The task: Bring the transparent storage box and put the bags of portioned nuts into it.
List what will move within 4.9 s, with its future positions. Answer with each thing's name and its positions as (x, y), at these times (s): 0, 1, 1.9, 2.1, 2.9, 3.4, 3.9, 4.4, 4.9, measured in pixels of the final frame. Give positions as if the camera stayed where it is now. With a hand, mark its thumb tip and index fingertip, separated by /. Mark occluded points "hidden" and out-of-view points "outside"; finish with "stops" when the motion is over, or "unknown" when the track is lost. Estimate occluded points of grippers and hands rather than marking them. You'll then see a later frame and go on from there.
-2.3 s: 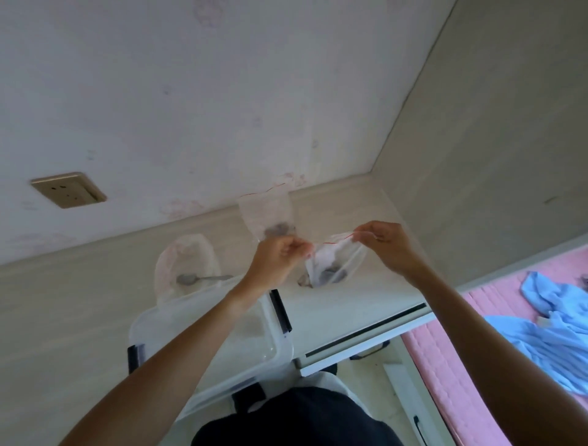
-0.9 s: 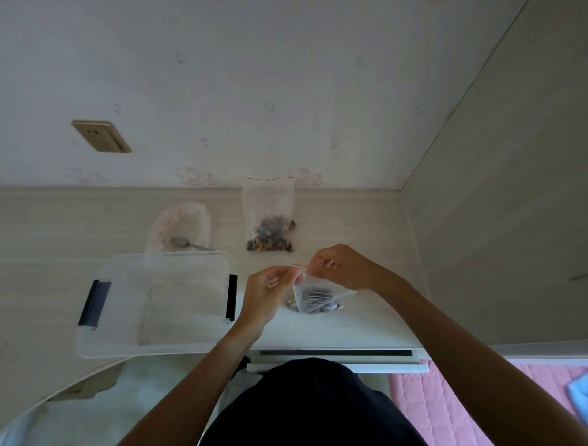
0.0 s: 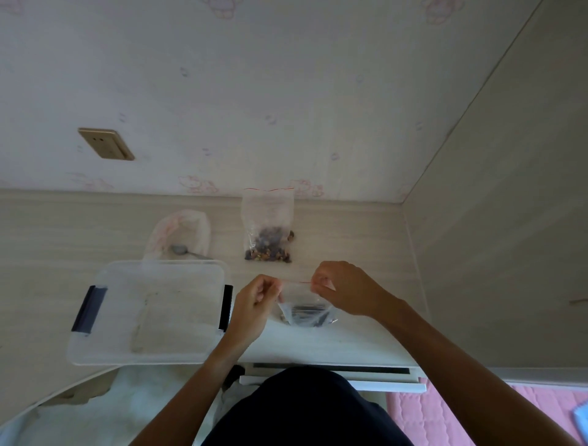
zip bag of nuts: (306, 306) (313, 311) (316, 309) stops
zip bag of nuts: (268, 228) (268, 228) (268, 228) (268, 228) (268, 228) (269, 231) (307, 234) (319, 266) (316, 270)
left hand: (279, 285)/(281, 293) (327, 294)/(325, 289) (300, 283)/(287, 302) (279, 283)/(273, 308) (262, 218)/(257, 222) (255, 214)/(253, 217) (286, 225)/(288, 225) (299, 247)/(292, 232) (304, 248)/(305, 244)
right hand: (311, 283)/(314, 285) (325, 286)/(327, 293) (346, 290)/(349, 302) (356, 287)/(359, 304) (300, 217)/(302, 221) (290, 214)/(295, 208) (326, 212)/(325, 221) (338, 245)/(338, 243) (312, 245)/(313, 244)

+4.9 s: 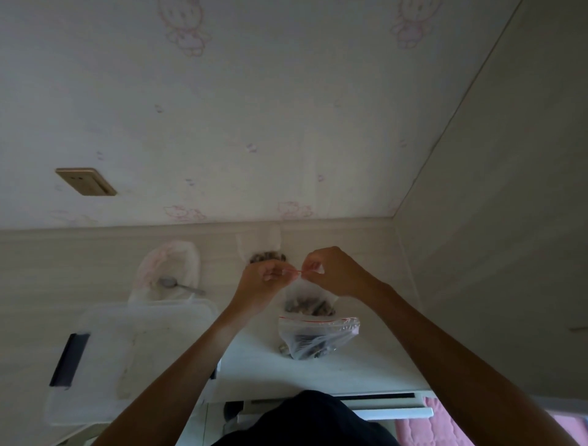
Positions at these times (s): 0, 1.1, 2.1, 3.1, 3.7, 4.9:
zip bag of nuts: (262, 246) (262, 246) (262, 246) (262, 246) (289, 239) (303, 257)
left hand: (294, 278)/(294, 274) (291, 274)/(291, 279) (278, 283)/(284, 291) (250, 243)/(236, 249) (272, 233)/(274, 234) (291, 248)/(292, 248)
right hand: (302, 273)/(303, 272) (299, 267)/(301, 272) (346, 277)/(349, 287) (273, 236)/(287, 234) (301, 233)/(303, 232) (296, 246)/(299, 245)

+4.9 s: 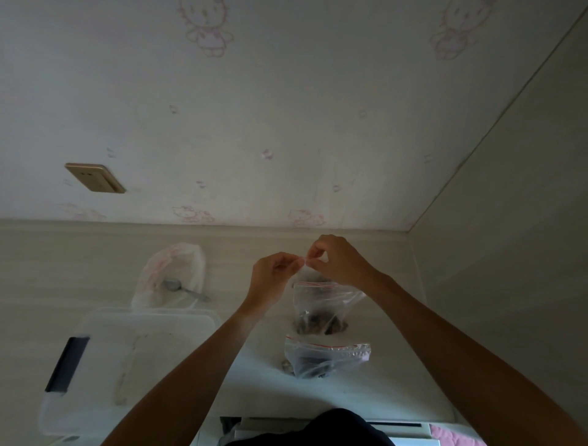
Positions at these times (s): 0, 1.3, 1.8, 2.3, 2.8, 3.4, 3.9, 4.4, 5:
zip bag of nuts: (320, 358) (320, 358) (320, 358) (320, 358) (322, 344) (218, 310) (81, 363) (139, 375) (135, 378)
zip bag of nuts: (323, 310) (323, 310) (323, 313) (324, 328) hidden hidden hidden hidden hidden
zip bag of nuts: (314, 273) (325, 275) (324, 283) hidden hidden hidden hidden hidden hidden
left hand: (301, 262)/(303, 261) (301, 267)/(301, 271) (313, 294)/(315, 287) (303, 325)/(308, 330) (299, 323)/(302, 319) (167, 261)/(170, 261) (39, 318)/(38, 320) (110, 344)/(114, 332) (71, 340)/(82, 351)
right hand: (308, 260)/(311, 260) (351, 267)/(354, 270) (350, 295)/(349, 288) (344, 335)/(343, 328) (354, 329)/(356, 324) (266, 265)/(260, 263) (131, 322)/(116, 319) (178, 346)/(178, 347) (209, 359)/(222, 352)

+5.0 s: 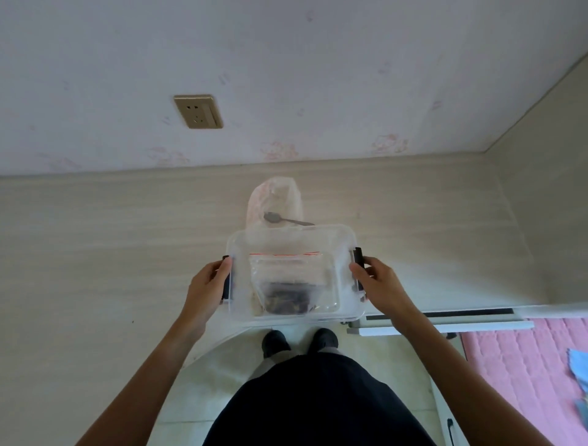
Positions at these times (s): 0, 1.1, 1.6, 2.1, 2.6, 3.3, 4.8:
zip bag of nuts: (288, 284) outside outside outside hidden hidden hidden
transparent storage box with black latches: (292, 274) outside outside hidden hidden hidden hidden
left hand: (229, 256)/(235, 267) outside/(583, 358) outside unknown
right hand: (352, 263)/(353, 260) outside outside unknown

